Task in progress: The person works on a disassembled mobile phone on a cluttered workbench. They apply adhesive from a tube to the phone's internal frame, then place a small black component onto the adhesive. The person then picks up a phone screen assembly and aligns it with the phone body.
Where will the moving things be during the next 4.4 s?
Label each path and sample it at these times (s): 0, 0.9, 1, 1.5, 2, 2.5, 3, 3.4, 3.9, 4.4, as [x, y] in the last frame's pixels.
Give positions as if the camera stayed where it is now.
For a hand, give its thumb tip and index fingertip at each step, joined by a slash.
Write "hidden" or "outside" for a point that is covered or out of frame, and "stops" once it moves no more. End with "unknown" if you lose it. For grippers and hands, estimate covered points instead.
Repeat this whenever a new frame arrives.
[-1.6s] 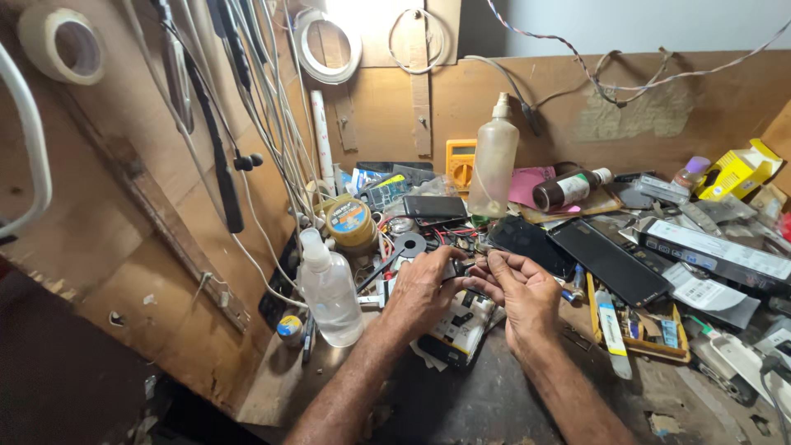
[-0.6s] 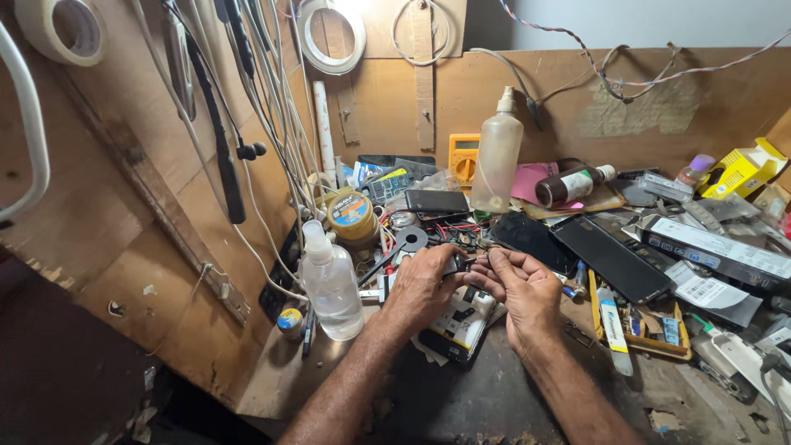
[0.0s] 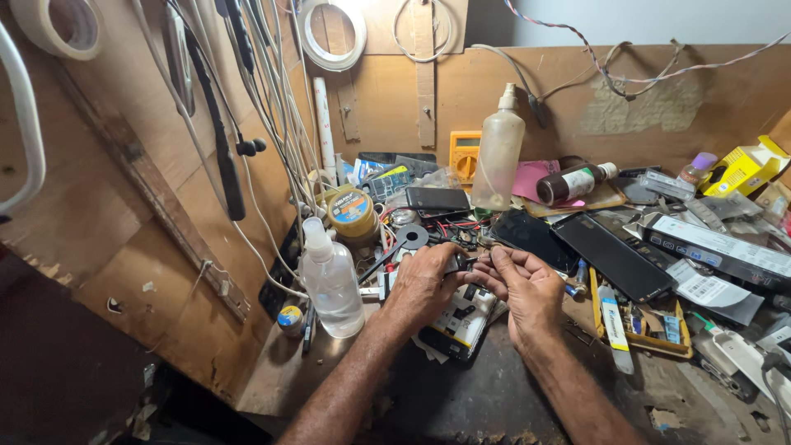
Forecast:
right hand: [499, 251]/[493, 249] [499, 254]/[493, 253] [498, 253]/[492, 253] [500, 253]/[494, 253] [500, 254]/[494, 254] [500, 255]/[494, 255] [499, 255]/[495, 254] [499, 255]/[495, 256] [498, 259]/[496, 254] [482, 266]/[481, 260]

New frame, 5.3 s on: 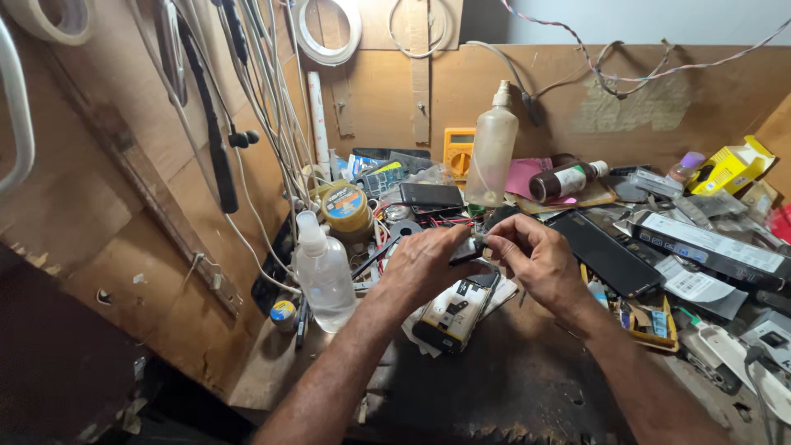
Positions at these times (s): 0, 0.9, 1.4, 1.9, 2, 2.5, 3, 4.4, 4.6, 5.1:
long black packet with white label: [465, 251] [494, 243] [505, 254] [570, 217] [623, 208] [629, 228] [626, 238] [615, 233] stops
left hand: [487, 273]/[464, 242] [513, 264]/[484, 243] [503, 272]/[486, 252] [483, 268]/[475, 236] [462, 284]/[458, 275] [464, 314]/[448, 305] [463, 311]/[450, 302] [456, 280]/[446, 264] [450, 270]/[446, 263] [459, 273]/[451, 265]
right hand: [492, 239]/[491, 246] [520, 233]/[532, 263] [523, 245]/[534, 276] [650, 234]/[639, 260] [695, 231]/[674, 256] [675, 237]/[669, 260] [668, 256]/[695, 269] [489, 275]/[484, 284] [486, 273]/[481, 282] [493, 266]/[483, 275]

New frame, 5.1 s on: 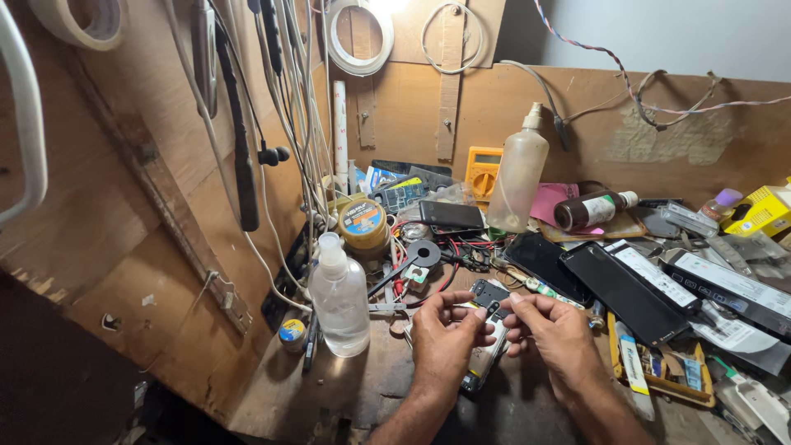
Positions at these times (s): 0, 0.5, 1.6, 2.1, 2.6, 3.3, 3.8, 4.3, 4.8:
small black component: [492, 309] [492, 309] [499, 291] [487, 280] [480, 282] stops
left hand: [481, 308]/[471, 297] [478, 308]/[466, 297] [481, 330]/[457, 298] [495, 353]/[458, 299] stops
right hand: [516, 300]/[504, 308] [506, 299]/[499, 306] [505, 289]/[504, 297] [489, 273]/[490, 282] [487, 273]/[487, 283] [487, 273]/[487, 283] [486, 274]/[486, 283] [483, 274]/[489, 282] [484, 275]/[493, 278]

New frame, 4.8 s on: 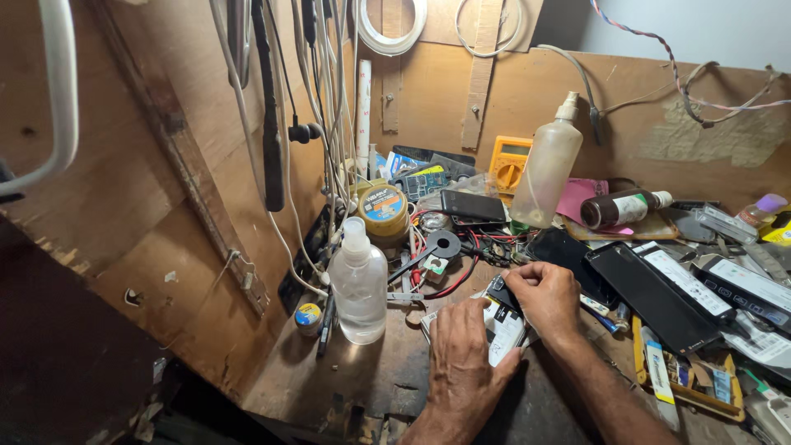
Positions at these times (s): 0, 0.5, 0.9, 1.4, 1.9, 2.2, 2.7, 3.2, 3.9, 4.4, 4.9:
right hand: [507, 271]/[516, 275] [507, 272]/[516, 278] [504, 273]/[516, 277] [504, 274]/[516, 278] [505, 272]/[515, 275] [521, 266]/[524, 267] [515, 304]/[518, 284] [513, 305]/[509, 282] [518, 302]/[510, 280] [509, 314]/[501, 288] [521, 297]/[513, 278]

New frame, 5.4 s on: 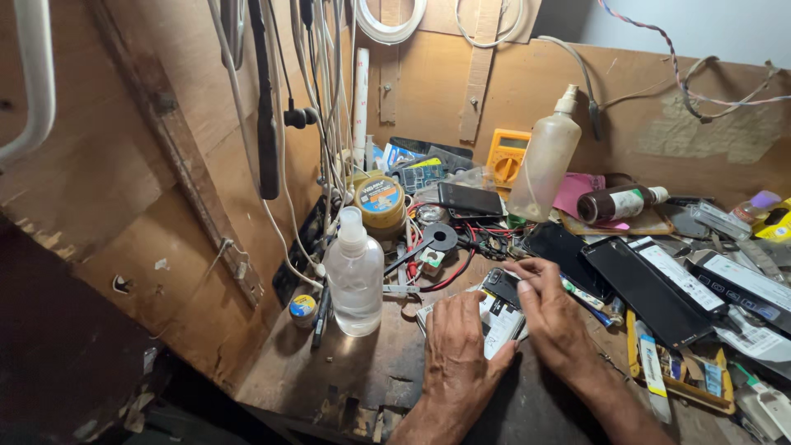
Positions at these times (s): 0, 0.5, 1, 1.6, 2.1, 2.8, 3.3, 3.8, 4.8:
left hand: [511, 345]/[483, 291] [511, 346]/[482, 293] [511, 345]/[481, 292] [515, 336]/[498, 290] [516, 329]/[503, 291] [513, 326]/[504, 292] [518, 353]/[486, 293] [510, 356]/[484, 294] [511, 358]/[483, 293]
right hand: [523, 283]/[520, 265] [517, 294]/[508, 271] [513, 301]/[500, 282] [522, 289]/[518, 269] [518, 293]/[513, 272] [516, 296]/[508, 273] [524, 297]/[511, 274] [513, 300]/[504, 276] [520, 299]/[506, 277]

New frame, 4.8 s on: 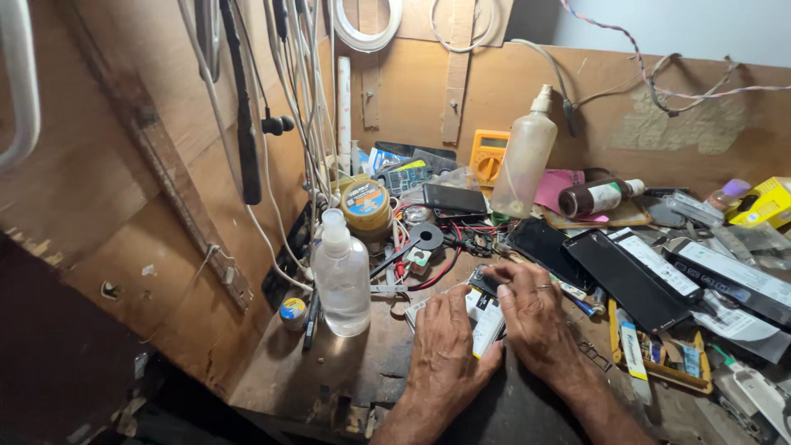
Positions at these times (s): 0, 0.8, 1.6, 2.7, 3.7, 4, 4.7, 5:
right hand: [503, 290]/[490, 270] [501, 287]/[491, 265] [495, 293]/[488, 267] [502, 289]/[496, 261] [496, 299]/[484, 273] [505, 291]/[495, 265] [542, 301]/[547, 284] [547, 308]/[551, 294]

